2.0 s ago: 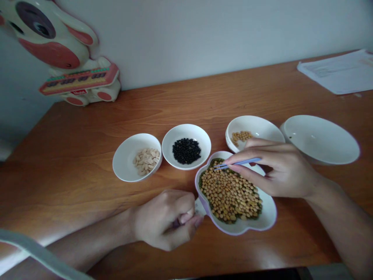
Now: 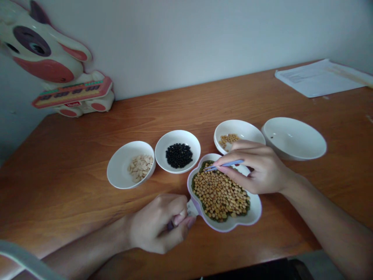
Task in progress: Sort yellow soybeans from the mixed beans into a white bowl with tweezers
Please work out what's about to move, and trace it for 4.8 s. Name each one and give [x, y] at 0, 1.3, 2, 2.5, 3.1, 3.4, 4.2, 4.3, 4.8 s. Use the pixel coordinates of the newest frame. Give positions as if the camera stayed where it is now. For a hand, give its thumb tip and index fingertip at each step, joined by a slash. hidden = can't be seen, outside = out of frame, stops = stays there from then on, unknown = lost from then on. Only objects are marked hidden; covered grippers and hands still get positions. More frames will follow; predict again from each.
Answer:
blue tweezers: [226, 165] [277, 132] [278, 191] [257, 234] [233, 238] [238, 247] [235, 240] stops
flower-shaped handled dish of mixed beans: [224, 194] [222, 191] [216, 185] [221, 190] stops
left hand: [189, 220]/[177, 226] [189, 218]/[175, 226] [185, 215]/[175, 227] [201, 242]/[203, 243] [230, 263]/[250, 277] [227, 261]/[247, 277] [229, 258]/[248, 269] [229, 259]/[248, 270] [229, 263]/[254, 264]
right hand: [221, 167]/[217, 168] [268, 137]/[265, 132] [275, 196]/[265, 189] [255, 237]/[242, 222] [231, 243]/[215, 230] outside unknown

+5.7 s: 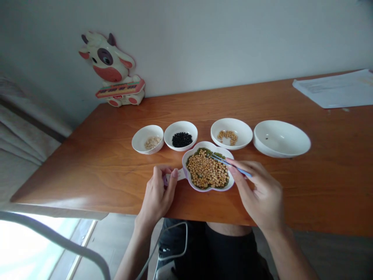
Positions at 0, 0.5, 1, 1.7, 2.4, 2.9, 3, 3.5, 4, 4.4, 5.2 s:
blue tweezers: [232, 166] [219, 162] [220, 161] [226, 160] [220, 158] [221, 158] [222, 158] [250, 143] [220, 151] [219, 152] [238, 160]
left hand: [175, 173]/[171, 174] [175, 175]/[166, 187] [175, 176]/[166, 188] [175, 176]/[167, 188] [184, 172]/[171, 181] [182, 178]/[164, 179] [181, 179]/[164, 178] [180, 187]/[165, 178] [179, 184]/[165, 177] stops
right hand: [232, 171]/[226, 159] [219, 165]/[218, 159] [219, 163]/[218, 157] [226, 163]/[224, 156] [220, 161]/[218, 155] [221, 161]/[217, 154] [222, 163]/[218, 155] [250, 149]/[248, 136] [220, 157]/[217, 149] [220, 156]/[217, 149] [238, 162]/[234, 154]

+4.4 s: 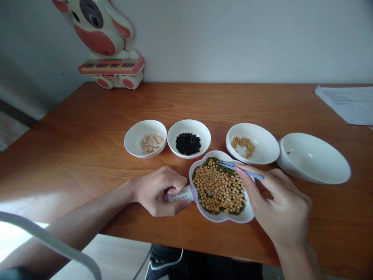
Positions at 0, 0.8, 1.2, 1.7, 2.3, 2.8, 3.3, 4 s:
blue tweezers: [240, 170] [266, 184] [242, 178] [265, 184] [246, 179] [239, 177] stops
right hand: [240, 173]/[238, 165] [263, 186]/[264, 178] [242, 184]/[239, 173] [261, 186]/[263, 176] [247, 184]/[246, 175] [238, 182]/[235, 172] [239, 182]/[236, 172] [242, 182]/[240, 171]

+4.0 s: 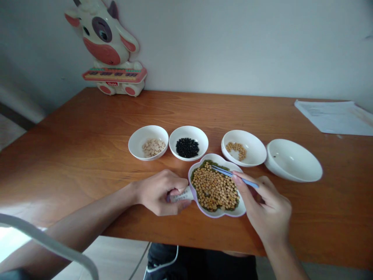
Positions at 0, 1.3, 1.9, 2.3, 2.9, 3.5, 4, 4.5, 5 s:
blue tweezers: [235, 177] [263, 174] [232, 177] [233, 176] [230, 176] [232, 175] [274, 172] [237, 177] [232, 177]
right hand: [237, 181]/[234, 172] [259, 178]/[261, 168] [233, 181]/[231, 172] [234, 180]/[231, 171] [232, 180]/[228, 172] [233, 179]/[230, 171] [267, 178]/[272, 169] [238, 182]/[236, 175] [233, 181]/[230, 173]

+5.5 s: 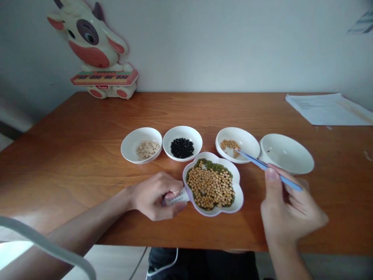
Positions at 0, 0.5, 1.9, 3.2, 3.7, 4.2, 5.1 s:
blue tweezers: [269, 169] [253, 176] [225, 172] [227, 176] [223, 175] [226, 174] [227, 177]
right hand: [263, 176]/[268, 165] [250, 178]/[248, 170] [225, 175]/[223, 169] [227, 179]/[224, 171] [224, 178]/[221, 171] [226, 176]/[225, 171] [228, 180]/[225, 173]

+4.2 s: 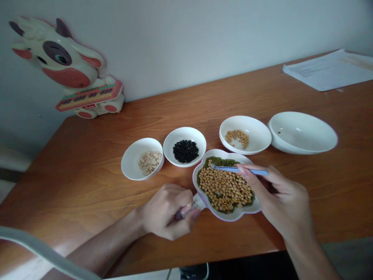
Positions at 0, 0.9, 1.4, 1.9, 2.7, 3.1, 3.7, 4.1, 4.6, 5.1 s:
blue tweezers: [241, 170] [243, 173] [255, 161] [269, 147] [233, 164] [232, 164] [252, 159] [259, 160] [232, 164] [233, 164]

